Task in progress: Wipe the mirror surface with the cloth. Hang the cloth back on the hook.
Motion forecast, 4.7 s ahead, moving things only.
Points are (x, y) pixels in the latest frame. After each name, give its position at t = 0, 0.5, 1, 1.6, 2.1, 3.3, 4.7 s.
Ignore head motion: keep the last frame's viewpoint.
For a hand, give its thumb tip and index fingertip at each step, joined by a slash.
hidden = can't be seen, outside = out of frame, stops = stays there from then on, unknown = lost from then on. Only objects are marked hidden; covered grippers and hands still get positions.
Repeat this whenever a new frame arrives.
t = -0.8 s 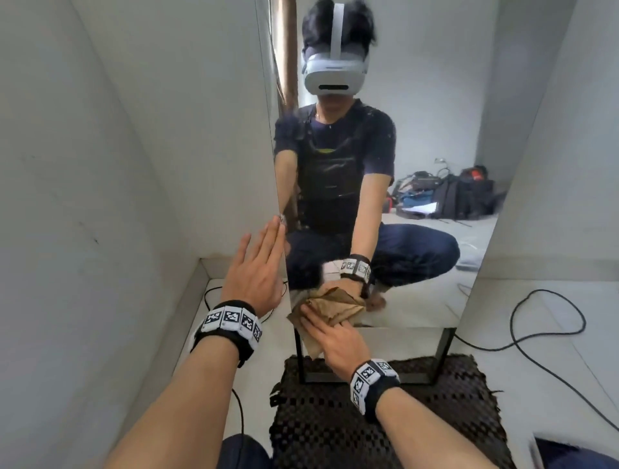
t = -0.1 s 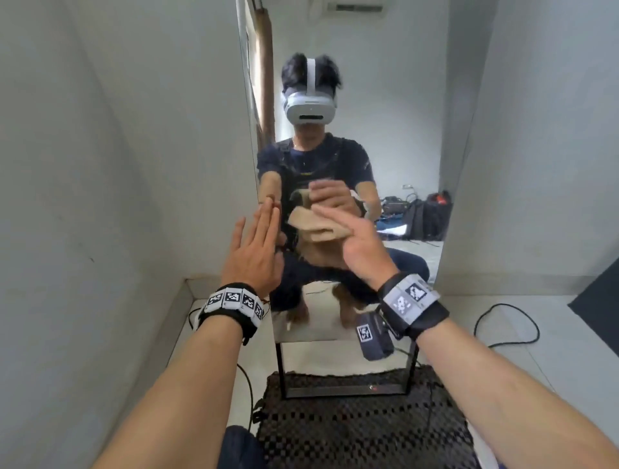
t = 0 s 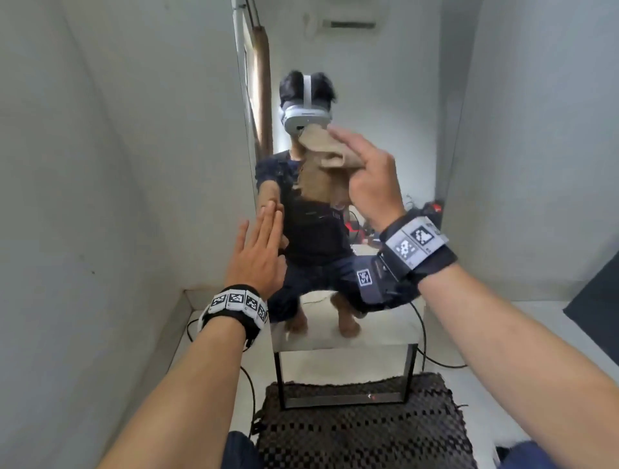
brown cleaning cloth: (325, 164) (330, 290) (346, 378) (334, 350) (449, 170) (453, 67) hidden
left hand: (278, 258)/(277, 214) (285, 258)/(285, 212) (285, 274)/(285, 229) (286, 273)/(284, 230) (294, 271)/(285, 229) (300, 161)/(287, 129) unknown
right hand: (353, 174)/(328, 133) (338, 316)/(317, 296) (365, 383)/(336, 357) (343, 378)/(330, 356) (454, 200)/(431, 156) (462, 106)/(431, 57) outside

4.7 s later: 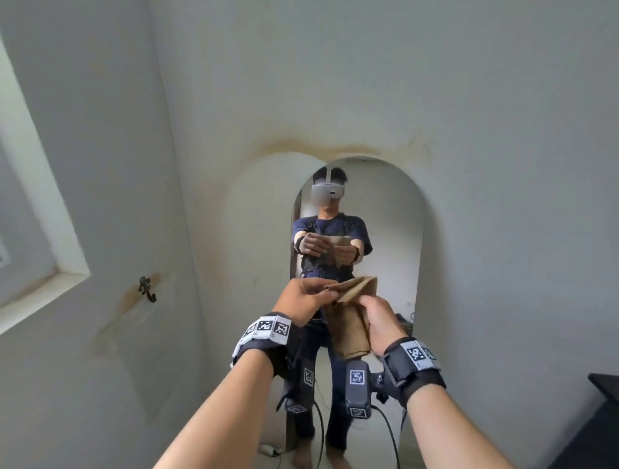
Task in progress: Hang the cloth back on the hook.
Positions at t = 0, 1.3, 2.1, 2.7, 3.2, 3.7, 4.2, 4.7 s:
brown cleaning cloth: (350, 314) (247, 359) (237, 373) (204, 353) (190, 339) (176, 327) (169, 299) (167, 307)
left hand: (334, 291)/(339, 287) (248, 305)/(247, 307) (224, 323)/(230, 316) (184, 295)/(189, 297) (165, 299)/(165, 312) (151, 305)/(157, 304) (150, 288)/(144, 292) (148, 303)/(147, 300)
right hand: (350, 300)/(341, 298) (245, 311)/(252, 314) (236, 313)/(233, 317) (187, 291)/(189, 297) (172, 307)/(173, 307) (169, 299)/(162, 301) (152, 285)/(151, 281) (163, 294)/(152, 295)

